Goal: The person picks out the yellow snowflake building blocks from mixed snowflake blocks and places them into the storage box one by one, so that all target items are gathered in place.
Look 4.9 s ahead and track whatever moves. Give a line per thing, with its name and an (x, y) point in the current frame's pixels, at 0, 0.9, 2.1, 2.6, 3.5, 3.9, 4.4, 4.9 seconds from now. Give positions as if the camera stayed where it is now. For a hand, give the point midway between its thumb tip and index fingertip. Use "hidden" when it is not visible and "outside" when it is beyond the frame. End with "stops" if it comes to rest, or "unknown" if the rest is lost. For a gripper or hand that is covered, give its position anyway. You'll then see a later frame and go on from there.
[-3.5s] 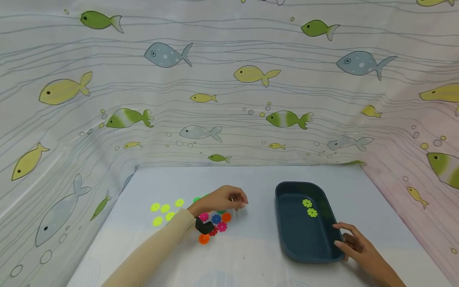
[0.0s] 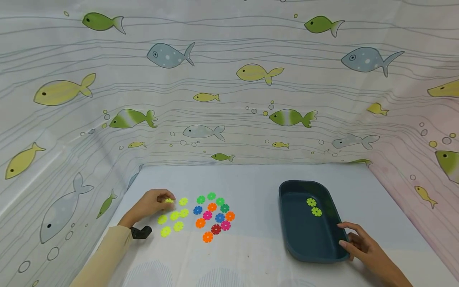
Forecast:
yellow snowflake block: (169, 200) (192, 198) (218, 197) (230, 197) (247, 197) (254, 198) (264, 200) (275, 203)
left hand: (169, 204) (189, 200) (215, 200) (227, 200) (244, 201) (253, 202) (261, 204) (273, 208)

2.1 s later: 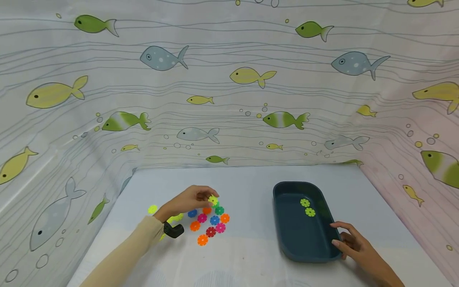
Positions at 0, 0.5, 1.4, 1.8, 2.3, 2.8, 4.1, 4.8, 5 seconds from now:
yellow snowflake block: (213, 200) (225, 199) (242, 199) (249, 200) (258, 202) (269, 205) (294, 214) (304, 219) (308, 221)
left hand: (210, 203) (222, 203) (239, 203) (248, 203) (256, 206) (268, 209) (293, 217) (304, 223) (307, 225)

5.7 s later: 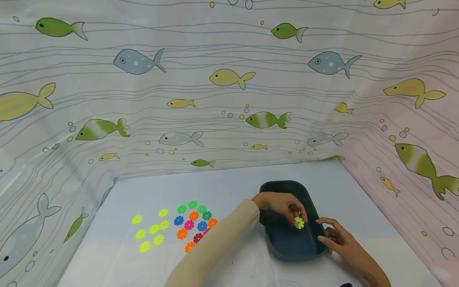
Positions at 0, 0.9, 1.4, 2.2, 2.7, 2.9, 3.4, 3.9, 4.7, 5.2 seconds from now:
left hand: (298, 225) (299, 221) (301, 222) (302, 218) (294, 211) (288, 209) (269, 206) (244, 211) (206, 212) (179, 207)

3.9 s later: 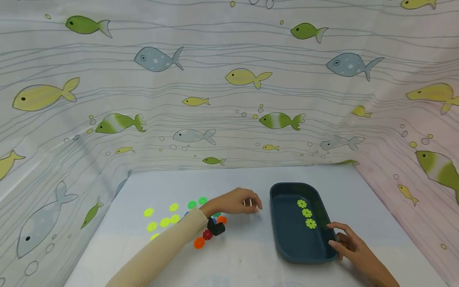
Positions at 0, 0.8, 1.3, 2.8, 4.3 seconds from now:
yellow snowflake block: (148, 212) (148, 212) hidden (149, 209) (157, 198)
left hand: (255, 211) (217, 209) (191, 203) (148, 209) (155, 200)

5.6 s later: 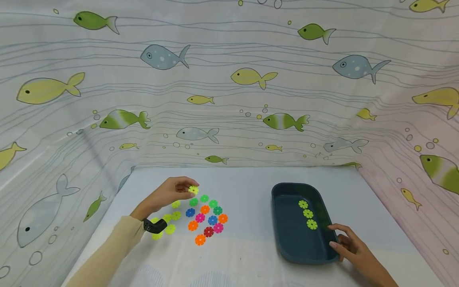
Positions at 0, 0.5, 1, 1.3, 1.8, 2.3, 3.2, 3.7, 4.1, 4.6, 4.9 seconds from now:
yellow snowflake block: (194, 190) (205, 195) (217, 199) (223, 199) (233, 202) (245, 204) (266, 211) (278, 216) (286, 220) (298, 225) (305, 227)
left hand: (191, 193) (203, 198) (215, 202) (221, 203) (231, 206) (243, 208) (263, 214) (276, 219) (285, 223) (297, 228) (303, 230)

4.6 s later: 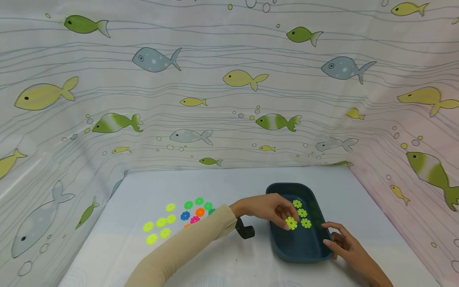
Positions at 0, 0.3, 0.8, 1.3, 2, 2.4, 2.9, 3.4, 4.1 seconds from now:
yellow snowflake block: (291, 223) (298, 225) (304, 227) (309, 233) stops
left hand: (290, 226) (296, 228) (302, 230) (308, 236) (308, 237) (309, 239) (308, 239) (309, 239) (309, 234)

